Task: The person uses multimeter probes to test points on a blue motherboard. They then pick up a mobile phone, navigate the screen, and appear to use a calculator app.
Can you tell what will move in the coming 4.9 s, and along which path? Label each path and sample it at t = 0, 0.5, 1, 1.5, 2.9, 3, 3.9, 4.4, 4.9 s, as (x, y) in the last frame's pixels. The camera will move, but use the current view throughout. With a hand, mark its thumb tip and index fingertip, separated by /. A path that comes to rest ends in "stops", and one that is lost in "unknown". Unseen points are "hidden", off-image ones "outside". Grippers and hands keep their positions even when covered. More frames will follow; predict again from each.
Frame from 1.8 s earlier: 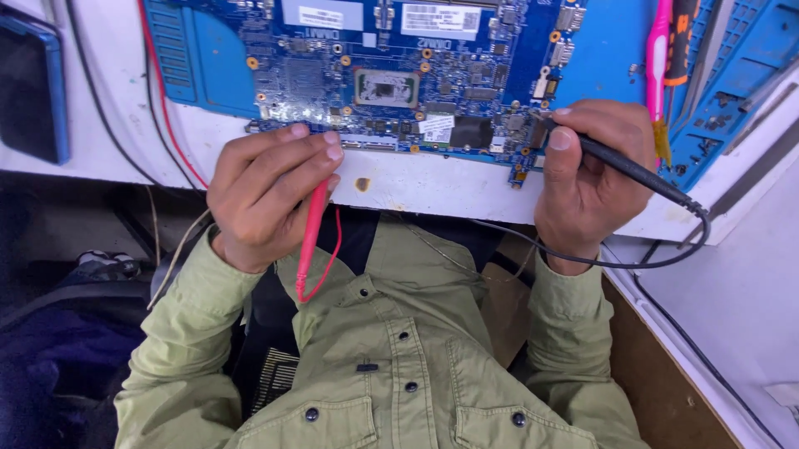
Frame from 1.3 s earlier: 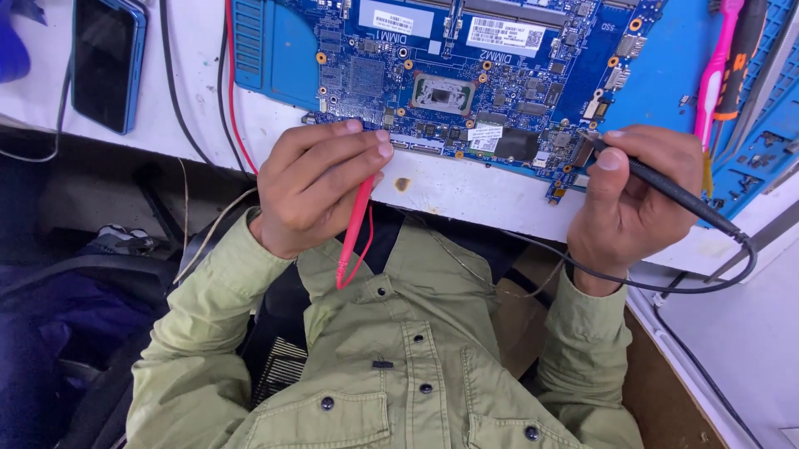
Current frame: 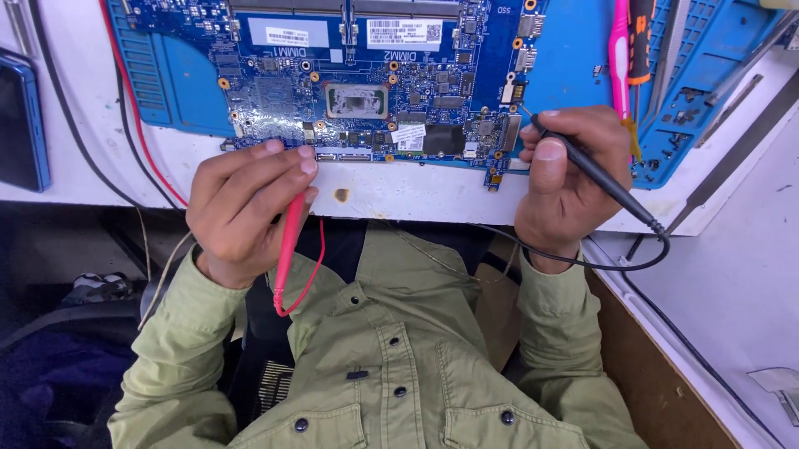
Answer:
red multimeter probe: (292, 228) (291, 230) (291, 230) (296, 236) (329, 285) (354, 293) (342, 294) (336, 294) (165, 290)
black multimeter probe: (592, 170) (585, 170) (581, 169) (582, 168) (584, 274) (529, 304) (366, 290) (353, 312) (175, 300)
orange and black screwdriver: (639, 55) (639, 55) (639, 55) (639, 55) (639, 55) (639, 55) (639, 55) (639, 55) outside
left hand: (314, 184)/(310, 164) (311, 181)/(311, 167) (312, 181)/(311, 167) (305, 186)/(308, 170) (350, 245)/(360, 237) (360, 271)/(381, 259) (388, 330)/(393, 279) (344, 317)/(362, 282) (180, 323)/(226, 310)
right hand: (556, 144)/(552, 119) (537, 141)/(536, 129) (533, 139)/(530, 128) (531, 142)/(533, 126) (529, 250)/(530, 239) (488, 292)/(475, 282) (382, 281)/(365, 240) (383, 383)/(336, 315) outside

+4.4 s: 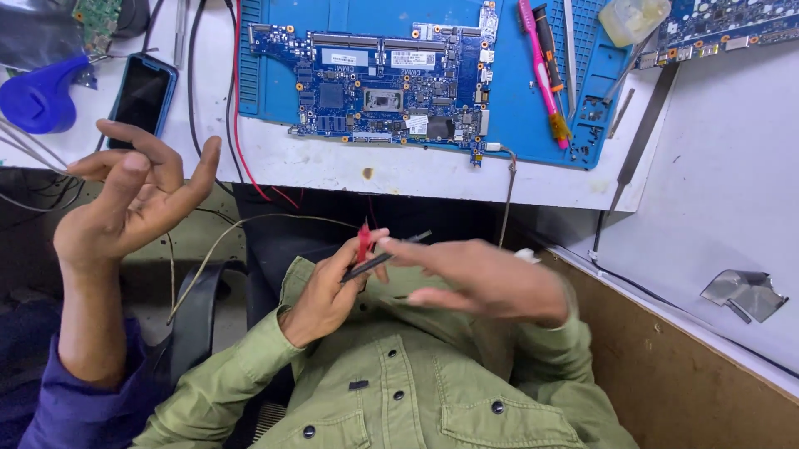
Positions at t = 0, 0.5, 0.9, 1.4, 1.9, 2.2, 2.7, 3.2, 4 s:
red multimeter probe: (363, 246) (226, 230) (233, 236) (237, 237) (149, 217) (175, 126) (209, 94) (184, 103) (184, 103)
black multimeter probe: (377, 261) (242, 233) (249, 238) (255, 236) (170, 209) (193, 143) (223, 102) (230, 126) (230, 126)
orange and black screwdriver: (551, 66) (553, 42) (575, 17) (107, 200) hidden hidden hidden hidden hidden
blue and black keypad phone: (141, 104) (141, 104) (141, 104) (141, 104) (141, 104) (141, 104) (141, 104) (150, 111) (157, 113)
left hand: (369, 267)/(385, 231) (245, 247)/(275, 253) (250, 254)/(274, 262) (254, 251)/(278, 255) (177, 232)/(202, 211) (195, 151)/(169, 102) (263, 138)/(184, 86) (146, 127)/(97, 102) (153, 131)/(106, 95)
right hand: (409, 295)/(371, 236) (559, 47)/(569, 40) (564, 18)/(567, 30) (173, 213)/(112, 193) (285, 174)/(260, 173) (437, 152)/(442, 143) (414, 200)/(416, 191) (391, 205)/(390, 196) (388, 204)/(388, 196)

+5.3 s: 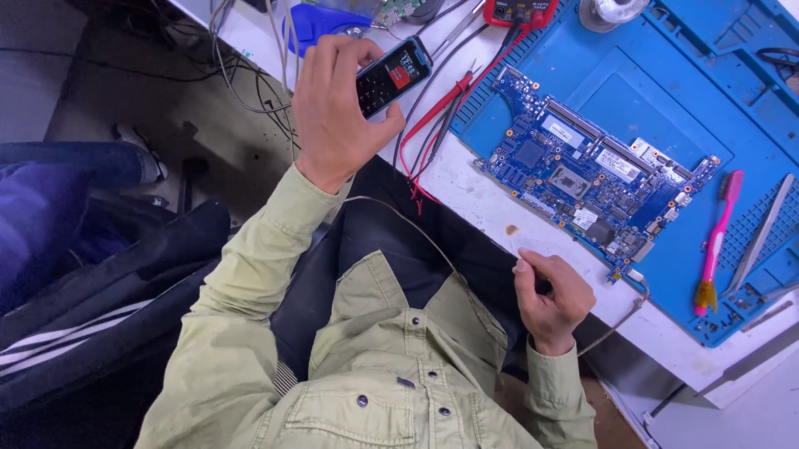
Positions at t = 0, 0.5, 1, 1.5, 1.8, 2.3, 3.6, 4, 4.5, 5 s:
blue and black keypad phone: (388, 77) (393, 57) (406, 62) (378, 54) (393, 68) (445, 88) (446, 82) stops
left hand: (396, 93)/(374, 59) (414, 78)/(381, 30) (415, 79)/(398, 42) (403, 68)/(377, 38) (415, 75)/(407, 30) (436, 115)/(460, 69) (443, 130)/(458, 62) (446, 134)/(457, 61) stops

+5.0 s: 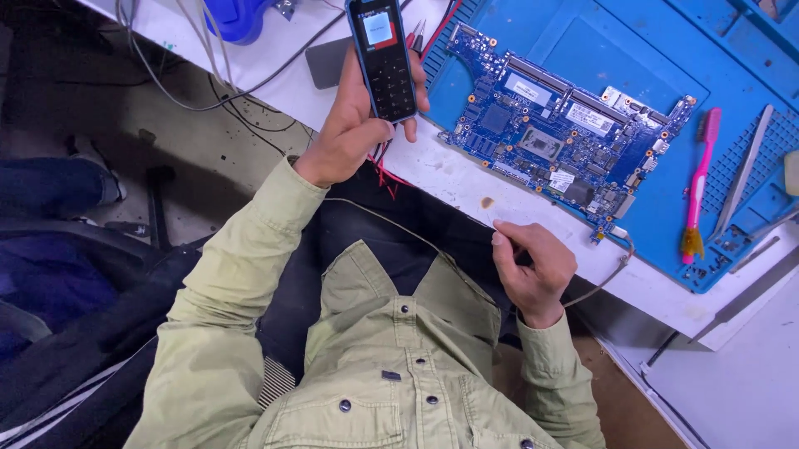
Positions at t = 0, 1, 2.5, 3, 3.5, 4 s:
left hand: (396, 124)/(397, 35) (414, 111)/(403, 45) (419, 119)/(406, 49) (385, 97)/(404, 38) (374, 81)/(406, 47) (375, 80)/(407, 48)

